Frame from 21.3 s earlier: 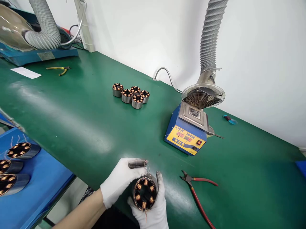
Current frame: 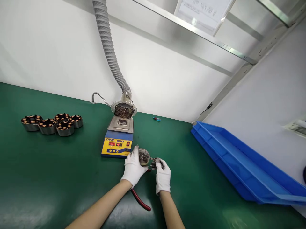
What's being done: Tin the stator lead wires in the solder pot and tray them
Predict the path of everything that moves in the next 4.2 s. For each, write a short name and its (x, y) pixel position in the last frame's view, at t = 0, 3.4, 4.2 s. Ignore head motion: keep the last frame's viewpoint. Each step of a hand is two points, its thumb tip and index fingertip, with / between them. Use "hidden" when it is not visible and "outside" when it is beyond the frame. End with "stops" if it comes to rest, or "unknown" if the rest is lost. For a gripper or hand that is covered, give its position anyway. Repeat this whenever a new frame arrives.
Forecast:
round yellowish flux tin: (143, 157) (135, 157) (135, 157)
thin metal scraper: (153, 160) (143, 160) (143, 160)
small copper-wound stator: (65, 128) (49, 190) (72, 227)
left hand: (144, 166)/(136, 146) (55, 204)/(55, 192) outside/(81, 219)
right hand: (157, 160)/(155, 159) (99, 207)/(99, 209) (113, 195)/(110, 196)

